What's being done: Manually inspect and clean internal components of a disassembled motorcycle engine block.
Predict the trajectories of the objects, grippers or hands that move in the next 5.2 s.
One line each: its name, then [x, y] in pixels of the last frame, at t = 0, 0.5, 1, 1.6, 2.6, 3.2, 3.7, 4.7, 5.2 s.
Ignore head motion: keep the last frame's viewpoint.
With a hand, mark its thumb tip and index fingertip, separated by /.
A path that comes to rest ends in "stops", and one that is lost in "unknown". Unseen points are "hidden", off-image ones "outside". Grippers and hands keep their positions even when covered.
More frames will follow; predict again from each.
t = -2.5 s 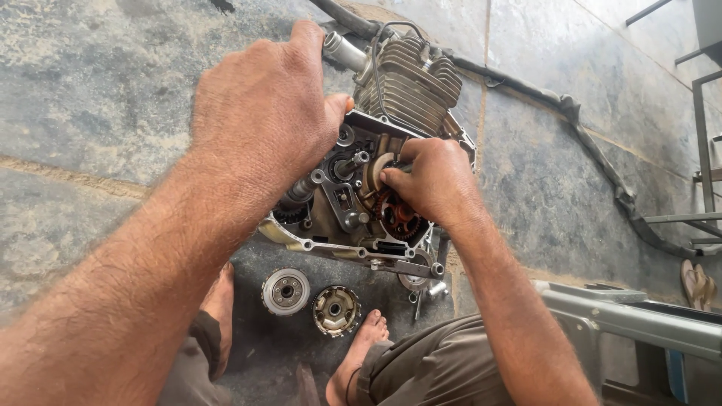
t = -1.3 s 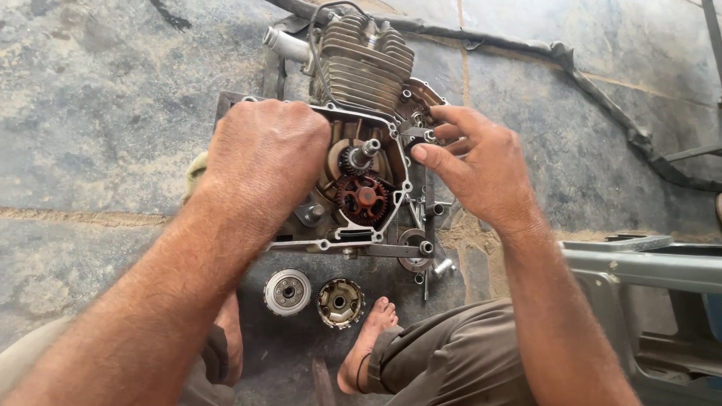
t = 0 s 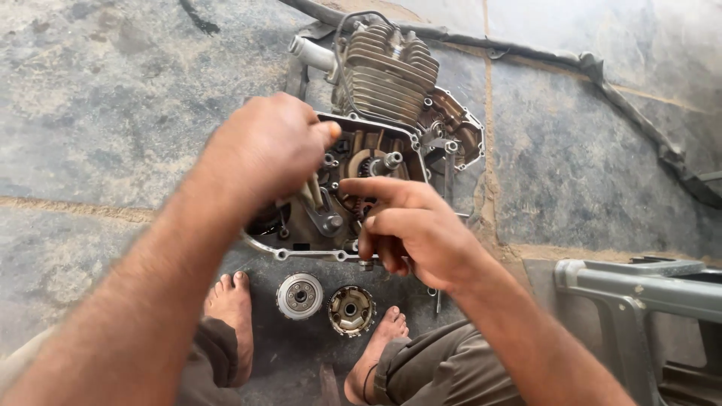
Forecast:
olive green rag: [312, 192] [308, 198] [313, 196] [306, 208] hidden hidden [307, 220] [305, 226] [302, 219]
left hand: [334, 127]/[304, 138] [352, 106]/[321, 143] [363, 111]/[330, 159] [369, 132]/[332, 168] [346, 151]/[315, 191] [364, 181]/[309, 199] [364, 163]/[308, 185] [371, 169]/[311, 195] [365, 162]/[305, 194]
right hand: [376, 219]/[347, 184] [365, 206]/[339, 181] [367, 201]/[343, 180] [361, 204]/[338, 178] [343, 213]/[323, 184] [351, 218]/[333, 191] [359, 214]/[332, 187] [356, 227]/[330, 199] [355, 228]/[330, 196]

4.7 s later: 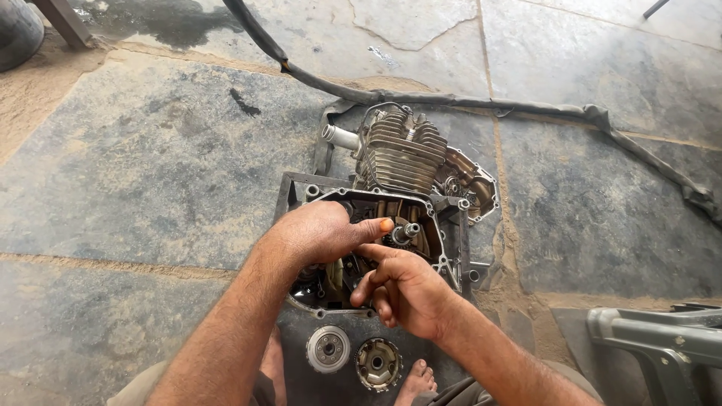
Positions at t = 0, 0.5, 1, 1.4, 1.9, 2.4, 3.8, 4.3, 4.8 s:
olive green rag: [334, 276] [331, 270] [332, 275] [333, 274] [318, 277] [331, 271] [331, 266] [333, 265] [334, 272]
left hand: [388, 224]/[338, 248] [382, 219]/[332, 247] [392, 238]/[340, 252] [391, 235]/[336, 253] [394, 241]/[338, 249] [387, 228]/[337, 246] [372, 209]/[329, 251] stops

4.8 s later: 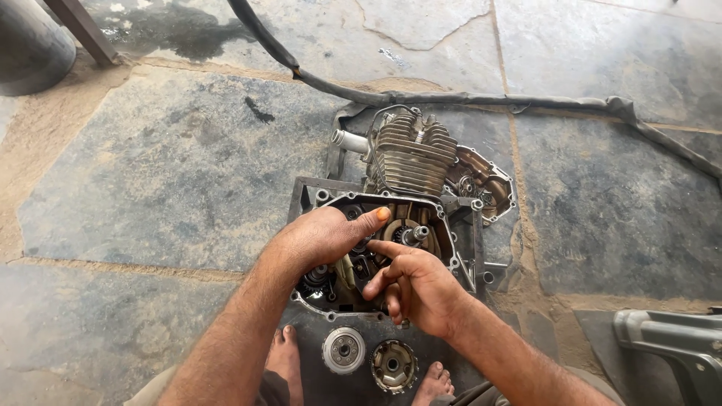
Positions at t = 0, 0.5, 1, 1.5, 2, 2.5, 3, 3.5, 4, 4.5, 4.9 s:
olive green rag: [344, 274] [343, 270] [342, 285] [343, 279] [343, 280] [343, 278] [345, 276] [344, 276] [344, 286] [352, 268] [352, 256]
left hand: [383, 212]/[345, 248] [378, 209]/[340, 254] [395, 239]/[344, 268] [394, 231]/[347, 260] [395, 233]/[347, 253] [392, 228]/[344, 258] [390, 225]/[341, 257] [389, 225]/[339, 263] [402, 248]/[350, 258] [406, 231]/[359, 251] [379, 225]/[361, 231]
right hand: [394, 271]/[375, 247] [389, 275]/[370, 248] [387, 279]/[366, 251] [387, 274]/[368, 245] [390, 275]/[362, 255] [389, 280]/[370, 257] [392, 279]/[372, 258] [385, 282]/[370, 257] [387, 284]/[366, 255] [387, 280]/[366, 248] [389, 277]/[373, 249]

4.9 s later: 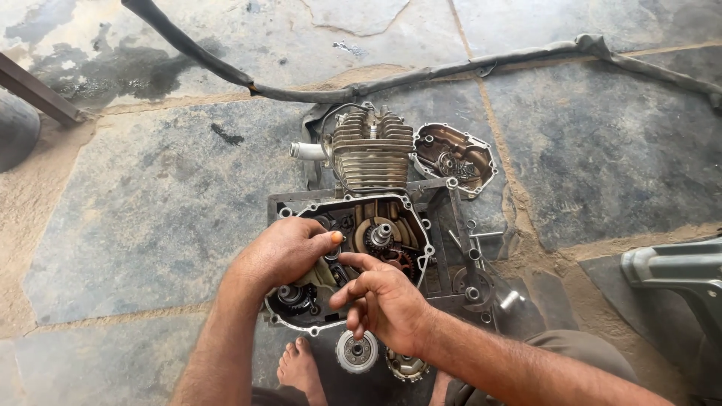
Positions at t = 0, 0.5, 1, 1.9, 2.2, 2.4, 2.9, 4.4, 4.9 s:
olive green rag: [319, 274] [320, 272] [311, 273] [239, 248] [167, 296] [147, 349] [275, 373] [325, 370] [324, 347]
black ring washer: hidden hidden [334, 254] [385, 218] [375, 231] [377, 287] [352, 350] [340, 358] hidden
left hand: [337, 238]/[326, 245] [338, 242]/[325, 251] [326, 247]/[333, 240] [240, 257]/[230, 203] [115, 290]/[103, 255] [98, 353]/[98, 318] [217, 405]/[215, 343] [343, 360]/[327, 357] [326, 357]/[324, 342]
right hand: [355, 289]/[342, 261] [357, 276]/[351, 256] [355, 257]/[340, 248] [393, 224]/[390, 217] [381, 236]/[383, 229] [387, 296]/[388, 293] [360, 365]/[369, 364] [343, 365]/[341, 366] [343, 371]/[341, 376]

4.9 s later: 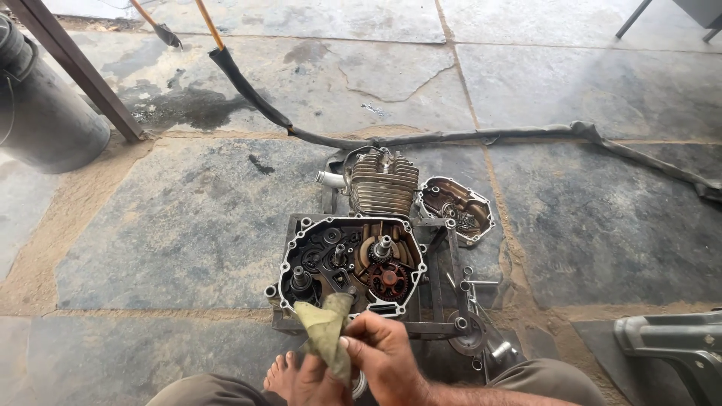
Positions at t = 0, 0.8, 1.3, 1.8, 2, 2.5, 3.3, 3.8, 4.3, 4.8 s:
olive green rag: [325, 334] [303, 337] [311, 359] [317, 362] [308, 370] [308, 344] [294, 336] [286, 352] [288, 354] [296, 350]
left hand: [325, 353]/[324, 341] [319, 348]/[327, 333] [312, 345]/[322, 337] [305, 346]/[313, 331] [273, 347]/[305, 334] [247, 378]/[321, 325] [215, 396]/[299, 324] [211, 403]/[297, 336] [224, 391]/[294, 326] [273, 365]/[303, 332]
right hand: [340, 343]/[338, 348] [327, 364]/[315, 329] [332, 361]/[322, 336] [338, 353]/[333, 330] [336, 370]/[332, 351] [330, 367]/[321, 341] [323, 377]/[304, 356] outside/[300, 356] outside/[301, 356] [316, 400]/[304, 356]

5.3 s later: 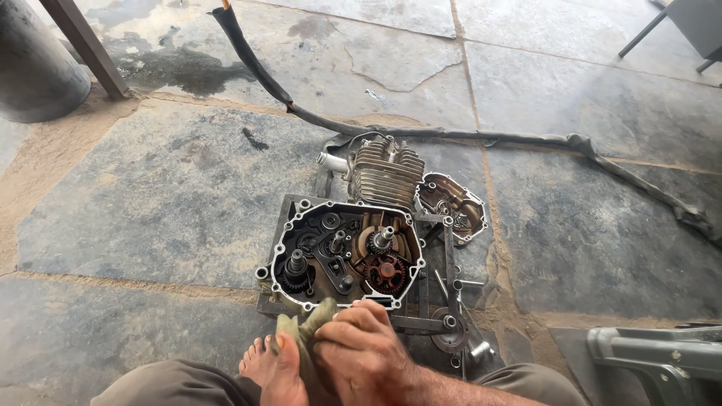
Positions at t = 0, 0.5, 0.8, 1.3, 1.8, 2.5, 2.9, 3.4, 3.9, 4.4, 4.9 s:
olive green rag: [307, 342] [321, 341] [311, 332] [346, 316] [390, 297] [397, 250] [358, 287] [364, 306] [379, 300] [388, 301] [385, 285]
black ring washer: hidden [343, 312] [401, 243] [375, 261] [373, 263] [247, 205] [227, 201] [236, 200] [221, 201] [225, 204] [214, 191]
right hand: [323, 356]/[321, 352] [340, 313]/[339, 309] [405, 248]/[405, 240] [378, 267]/[378, 260] [386, 262]/[388, 254] [470, 215]/[460, 200] [342, 226]/[331, 219] [300, 271]/[299, 257] [333, 257]/[341, 250] [346, 262]/[338, 263] [355, 251]/[338, 242]

